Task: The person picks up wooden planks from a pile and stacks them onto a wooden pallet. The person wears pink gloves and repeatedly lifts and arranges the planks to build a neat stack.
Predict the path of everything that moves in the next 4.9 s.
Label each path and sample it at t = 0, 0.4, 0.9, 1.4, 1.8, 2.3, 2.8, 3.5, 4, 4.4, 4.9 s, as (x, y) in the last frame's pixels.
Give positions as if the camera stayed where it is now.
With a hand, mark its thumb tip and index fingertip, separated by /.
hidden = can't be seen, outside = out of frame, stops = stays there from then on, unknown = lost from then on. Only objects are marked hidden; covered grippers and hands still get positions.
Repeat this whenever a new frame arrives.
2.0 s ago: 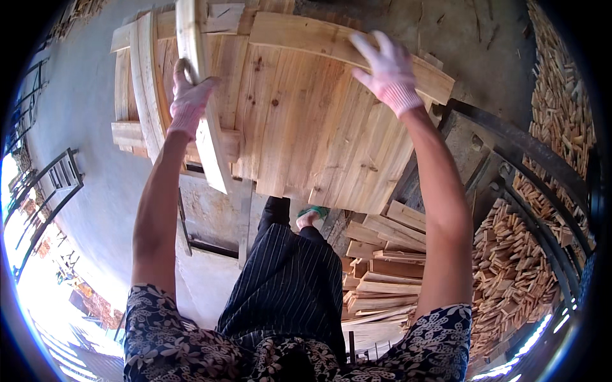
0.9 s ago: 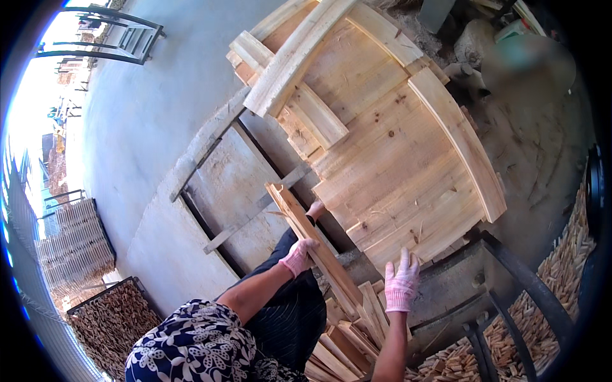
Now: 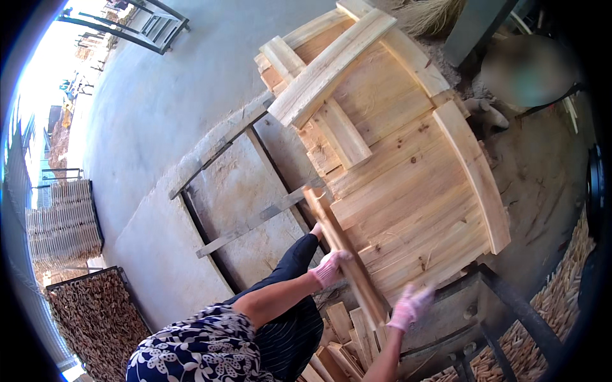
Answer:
small bunch of wooden planks: (346, 258) (363, 267) (384, 232) (386, 241) (382, 229) (406, 244) stops
large bundle of wooden planks: hidden hidden hidden hidden hidden hidden hidden (376, 347) (372, 339) (365, 341) (364, 338)
left hand: (345, 254)/(347, 254) (352, 282)/(358, 281) (366, 241)/(392, 235) (350, 221)/(382, 206) (334, 196)/(372, 177) (337, 283)/(355, 280) (338, 346)/(356, 343) (369, 329)/(385, 317) (384, 338)/(402, 320) (366, 335)/(384, 322) (385, 339)/(383, 327)
right hand: (403, 285)/(426, 281) (350, 324)/(381, 285) (386, 281)/(399, 255) (390, 270)/(390, 250) (389, 253)/(390, 233) (288, 349)/(296, 353) (259, 371)/(255, 381) (295, 374)/(297, 370) (363, 338)/(350, 346) (355, 354)/(350, 346) (360, 350)/(356, 343)

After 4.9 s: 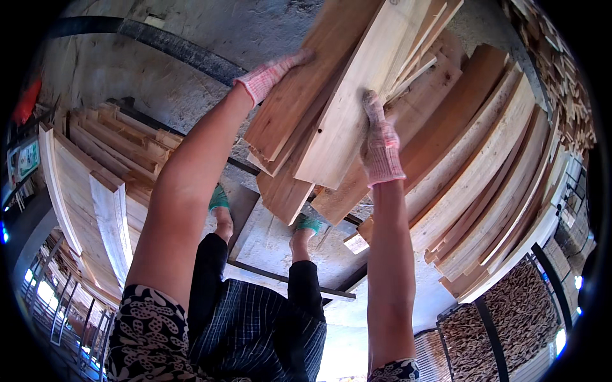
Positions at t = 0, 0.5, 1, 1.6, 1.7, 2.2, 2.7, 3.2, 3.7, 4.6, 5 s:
large bundle of wooden planks: (339, 95) (302, 186) (262, 265) (82, 251) (84, 248) (84, 227) (74, 242) (74, 256) (78, 225) hidden hidden
pale flat wooden plank: hidden hidden hidden hidden hidden hidden (78, 277) (88, 308) (102, 326) (112, 324) (112, 324)
narrow pale wooden slats: hidden hidden hidden hidden hidden hidden hidden (75, 262) (75, 262) (85, 251) (103, 310)
left hand: (310, 56)/(308, 63) (267, 202)/(258, 174) (227, 298)/(210, 250) (105, 302)/(105, 279) (104, 280)/(110, 268) (111, 254)/(108, 260) (110, 252)/(99, 252) (122, 297)/(111, 289) (145, 326)/(132, 319) (132, 319)/(122, 308) (114, 311)/(121, 294)
right hand: (367, 93)/(366, 97) (334, 224)/(321, 211) (293, 323)/(298, 284) (104, 287)/(93, 253) (94, 264)/(83, 245) (112, 257)/(88, 223) (98, 278)/(70, 243) (129, 308)/(94, 289) (117, 263)/(92, 235) (121, 259)/(96, 233) (133, 315)/(117, 292)

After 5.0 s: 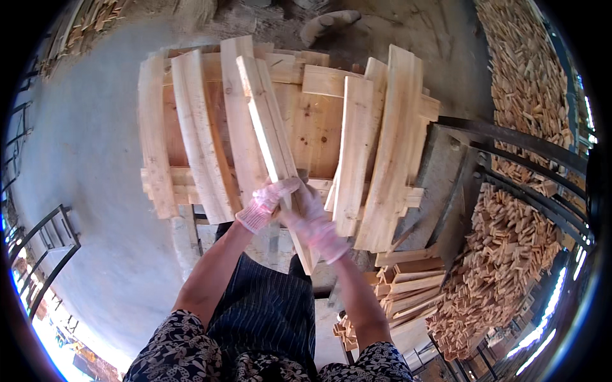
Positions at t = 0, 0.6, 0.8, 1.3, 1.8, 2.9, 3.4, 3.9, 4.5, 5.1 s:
pair of pale wooden planks: (201, 136) (201, 136) (201, 136) (201, 136) (201, 136) (190, 123) (163, 131) (161, 125) stops
pale flat wooden plank: (155, 134) (156, 136) (156, 137) (156, 138) (154, 136) (136, 131) (132, 133) (135, 128) stops
wide knotted wooden plank: (241, 129) (241, 129) (241, 129) (241, 129) (241, 129) (213, 125) (187, 129) (181, 124) stops
narrow pale wooden slats: (275, 158) (156, 141) (159, 138) (163, 138) (169, 137) (150, 127) stops
pale wooden planks: (352, 153) (372, 167) (391, 160) (349, 147) (293, 127) (259, 128) (221, 130) (210, 124) stops
light tan wooden planks: (392, 148) (392, 148) (392, 148) (392, 148) (392, 148) (392, 148) (392, 148) (392, 148) (376, 145) (363, 134)
left hand: (296, 184)/(297, 177) (171, 154)/(144, 140) (174, 154)/(151, 134) (174, 145)/(151, 132) (167, 141)/(163, 130) (162, 115)/(157, 117) (149, 119)/(144, 119) (141, 135)/(136, 122) (217, 157)/(199, 139) (212, 160)/(195, 136)
right hand: (295, 208)/(310, 177) (365, 177)/(392, 159) (382, 165)/(411, 150) (344, 159)/(375, 138) (299, 129)/(328, 118) (283, 127)/(294, 116) (247, 121)/(264, 110) (241, 135)/(258, 117) (365, 167)/(387, 156) (337, 163)/(349, 146)

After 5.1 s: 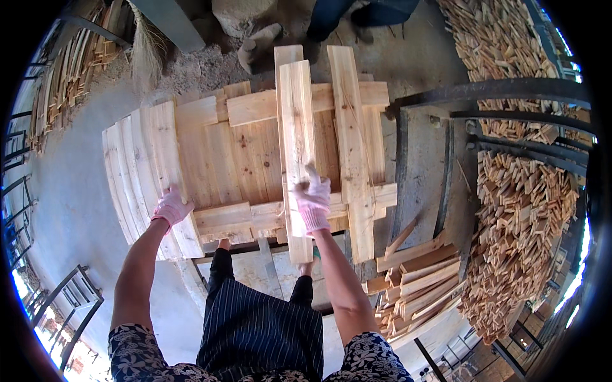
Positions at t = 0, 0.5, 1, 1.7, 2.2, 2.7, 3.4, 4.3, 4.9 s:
light tan wooden planks: (300, 153) (351, 141) (322, 139) (210, 171) (201, 167) (198, 176) stops
long narrow wooden plank: (292, 158) (292, 158) (292, 158) (292, 158) (292, 158) (292, 158) (292, 158) (309, 155) (347, 164)
short wooden plank: (374, 143) (374, 143) (374, 143) (374, 143) (374, 143) (369, 191) (240, 164) (225, 171) (225, 171)
left hand: (189, 205)/(172, 187) (192, 208)/(175, 190) (198, 209)/(182, 191) (130, 211)/(126, 211) (139, 232)/(134, 216) (174, 207)/(167, 201) (212, 211)/(195, 194) (212, 212)/(194, 193) (201, 213)/(185, 187)
right hand: (299, 184)/(307, 165) (337, 170)/(356, 142) (325, 198)/(348, 166) (209, 180)/(225, 144) (198, 170)/(212, 143) (356, 203)/(375, 180) (236, 182)/(249, 157) (301, 185)/(322, 158) (314, 194)/(327, 180)

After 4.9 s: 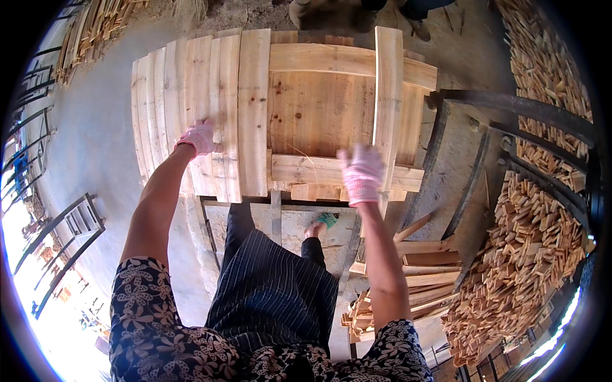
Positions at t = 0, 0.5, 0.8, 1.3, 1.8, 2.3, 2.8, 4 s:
pale wide wooden plank: hidden hidden (410, 226) (410, 226) (410, 226) (406, 226) (416, 245) (263, 139)
tan wide wooden plank: hidden hidden hidden (423, 274) (423, 274) (426, 273) (424, 278) (384, 208)
left hand: (219, 152)/(208, 124) (222, 149)/(212, 123) (219, 144)/(211, 122) (281, 222)/(275, 210) (366, 276)/(358, 268) (389, 222)/(386, 208) (383, 244)/(382, 233) (261, 227)/(252, 219)
right hand: (339, 157)/(355, 145) (313, 200)/(311, 200) (312, 271)/(312, 266) (359, 250)/(369, 241) (380, 277)/(383, 278) (411, 260)/(420, 274) (407, 275)/(416, 284) (355, 266)/(375, 245)

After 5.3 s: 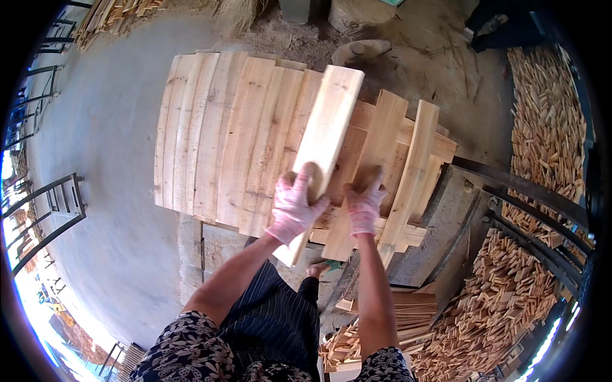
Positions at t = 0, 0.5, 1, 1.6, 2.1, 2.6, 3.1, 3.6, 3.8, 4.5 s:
pale wide wooden plank: (320, 162) (338, 167) (333, 190) stops
tan wide wooden plank: (368, 172) (360, 169) (351, 182) stops
left hand: (322, 199)/(304, 164) (304, 195)/(288, 175) (274, 233)/(266, 218) (266, 251)/(270, 240) (276, 242)/(283, 233) (271, 246)/(274, 235) (280, 252)/(274, 239) (264, 248)/(262, 239) (282, 261)/(282, 252) (324, 266)/(318, 250)
right hand: (345, 186)/(380, 169) (342, 179)/(361, 161) (343, 262)/(346, 250) (362, 299)/(366, 289) (355, 298)/(358, 287) (350, 302)/(355, 291) (346, 304)/(351, 291) (341, 301)/(345, 287) (339, 301)/(348, 287) (346, 291)/(351, 278)

